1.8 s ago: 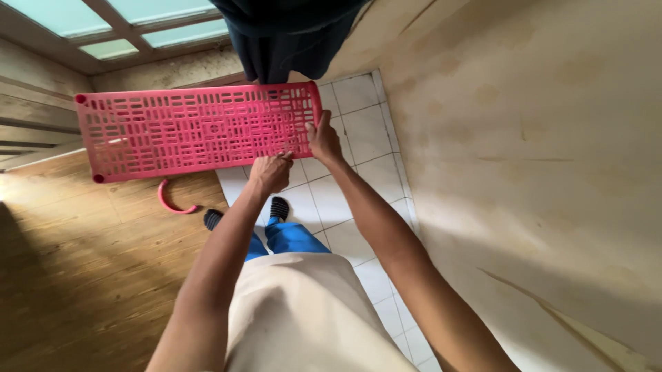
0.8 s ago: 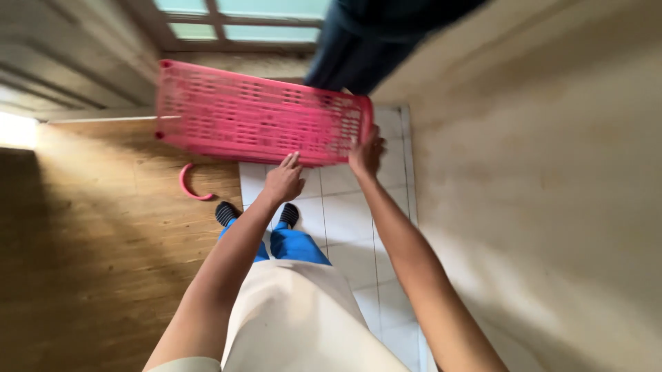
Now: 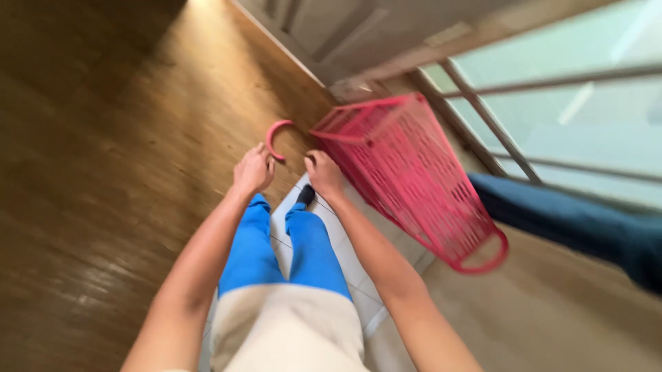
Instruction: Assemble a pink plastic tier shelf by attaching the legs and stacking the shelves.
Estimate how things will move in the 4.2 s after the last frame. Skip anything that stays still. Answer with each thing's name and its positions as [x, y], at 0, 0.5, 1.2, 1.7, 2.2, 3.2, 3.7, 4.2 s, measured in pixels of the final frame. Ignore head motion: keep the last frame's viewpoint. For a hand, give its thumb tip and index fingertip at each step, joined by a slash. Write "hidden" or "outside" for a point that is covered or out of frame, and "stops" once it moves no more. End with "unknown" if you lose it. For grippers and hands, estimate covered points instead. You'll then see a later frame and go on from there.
pink curved plastic handle: [271, 135] [271, 135] [282, 123] [269, 101] [385, 124] [412, 115] stops
left hand: [274, 162]/[271, 156] [250, 133]/[246, 128] [261, 148]/[258, 147] [249, 127]/[249, 125] [316, 121]/[314, 117] [375, 117]/[373, 117] [372, 121]/[376, 123] [369, 123]/[373, 126]
right hand: [305, 161]/[308, 156] [284, 134]/[289, 136] [276, 138]/[280, 136] [264, 113]/[268, 114] [383, 115]/[378, 116] [414, 110]/[407, 118] [414, 104]/[409, 113] [409, 105]/[408, 117]

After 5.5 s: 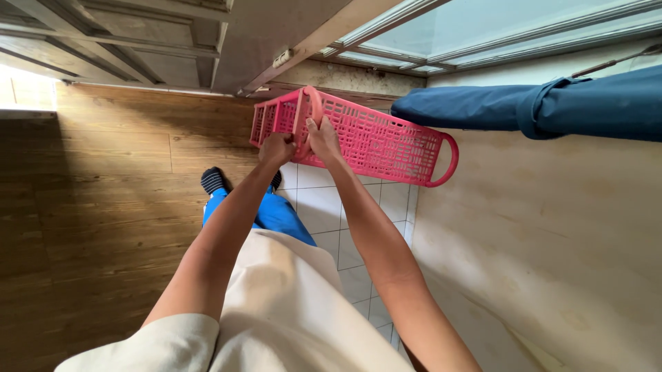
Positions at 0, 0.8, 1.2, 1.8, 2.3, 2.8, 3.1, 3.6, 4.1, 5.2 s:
pink plastic tier shelf: [362, 139] [361, 142] [351, 139] [324, 133] [321, 136] [319, 135] [303, 132] [276, 124] [249, 116] [240, 109]
pink curved plastic handle: [312, 116] [308, 117] [296, 116] [301, 125] [292, 125] [286, 130] [250, 137] [192, 134] [139, 124] [125, 113]
left hand: [295, 145]/[292, 137] [294, 144]/[293, 139] [306, 106]/[291, 102] [315, 105]/[309, 107] [311, 107]/[295, 111] [300, 109]/[291, 124] [259, 115]/[257, 130] [198, 109]/[198, 131] [138, 92]/[148, 122] [122, 82]/[124, 106]
right hand: [308, 119]/[312, 124] [303, 119]/[311, 119] [375, 130]/[373, 134] [459, 151]/[432, 160] [453, 147]/[433, 153] [447, 148]/[427, 152] [432, 141]/[414, 143] [405, 132]/[383, 139] [377, 120]/[359, 130] [371, 108]/[353, 120]

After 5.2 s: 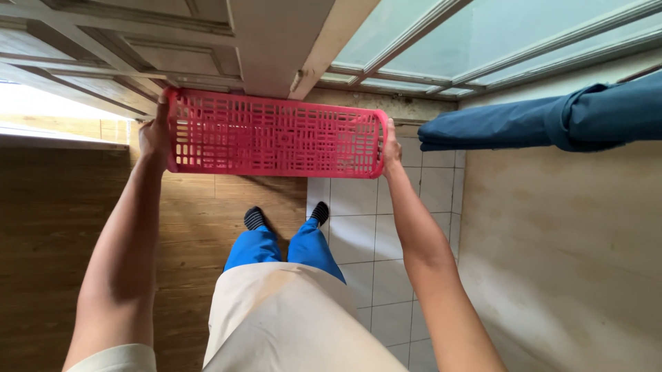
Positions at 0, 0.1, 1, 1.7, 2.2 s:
pink plastic tier shelf: [276, 134] [277, 133] [268, 115] stops
left hand: [164, 98]/[168, 123] [163, 98]/[169, 121] [119, 202]/[129, 197] outside outside
right hand: [392, 120]/[376, 135] [393, 120]/[376, 135] [318, 127]/[336, 107] outside outside

